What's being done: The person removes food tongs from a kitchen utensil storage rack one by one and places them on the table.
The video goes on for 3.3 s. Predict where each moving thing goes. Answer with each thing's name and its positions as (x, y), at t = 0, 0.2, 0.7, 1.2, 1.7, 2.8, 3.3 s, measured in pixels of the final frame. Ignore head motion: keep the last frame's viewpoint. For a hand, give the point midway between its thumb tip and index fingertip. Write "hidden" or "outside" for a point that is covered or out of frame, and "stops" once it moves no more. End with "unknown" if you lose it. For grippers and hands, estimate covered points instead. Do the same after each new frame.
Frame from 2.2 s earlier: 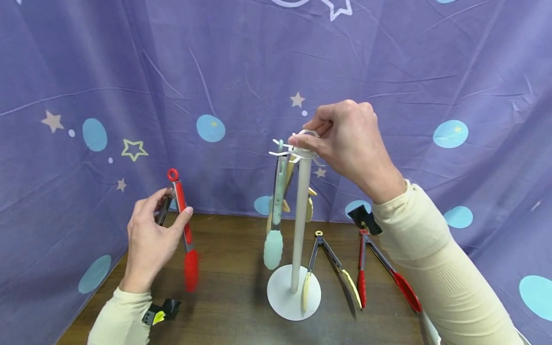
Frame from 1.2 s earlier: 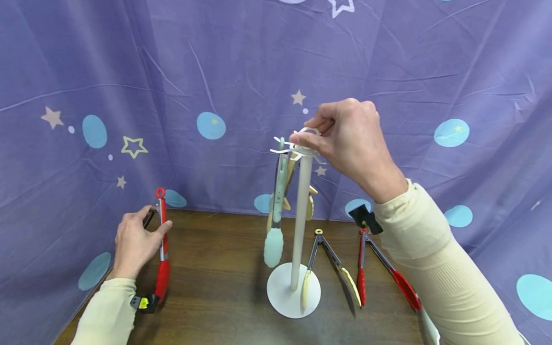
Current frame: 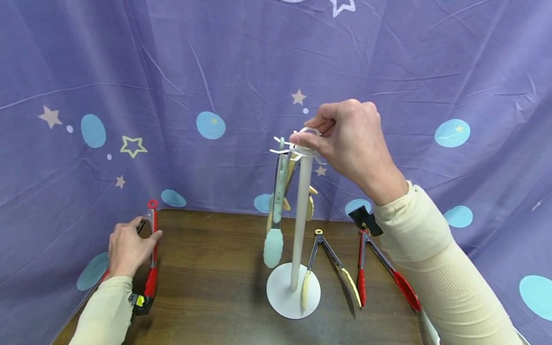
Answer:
red-tipped steel tongs: (149, 252) (150, 254) (151, 257) (150, 260) (150, 263) (147, 269) (146, 271)
left hand: (147, 227) (147, 227) (153, 230) (155, 233) (157, 238) (158, 251) (159, 253)

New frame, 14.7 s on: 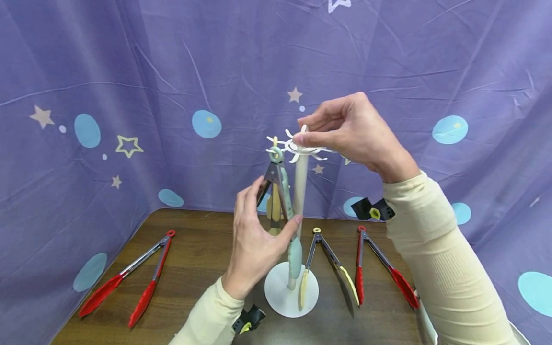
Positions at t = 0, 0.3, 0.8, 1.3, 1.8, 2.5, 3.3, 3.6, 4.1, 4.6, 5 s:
mint green tongs: (275, 205) (274, 205) (271, 206) (263, 207) (245, 213) (221, 225) (211, 237) (206, 241) (202, 247) (198, 252) (195, 255)
left hand: (275, 197) (274, 196) (272, 196) (266, 195) (248, 200) (224, 211) (210, 221) (206, 225) (201, 230) (198, 235) (196, 239)

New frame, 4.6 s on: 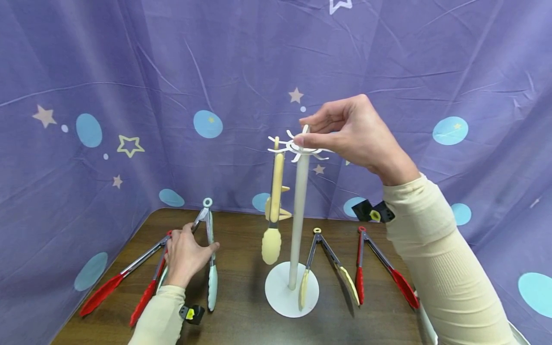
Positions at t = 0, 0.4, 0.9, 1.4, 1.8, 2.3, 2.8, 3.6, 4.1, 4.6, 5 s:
mint green tongs: (198, 252) (196, 255) (195, 256) (196, 258) (196, 259) (196, 261) stops
left hand: (199, 235) (196, 239) (196, 240) (198, 243) (200, 248) (201, 250) (202, 251) (203, 253) stops

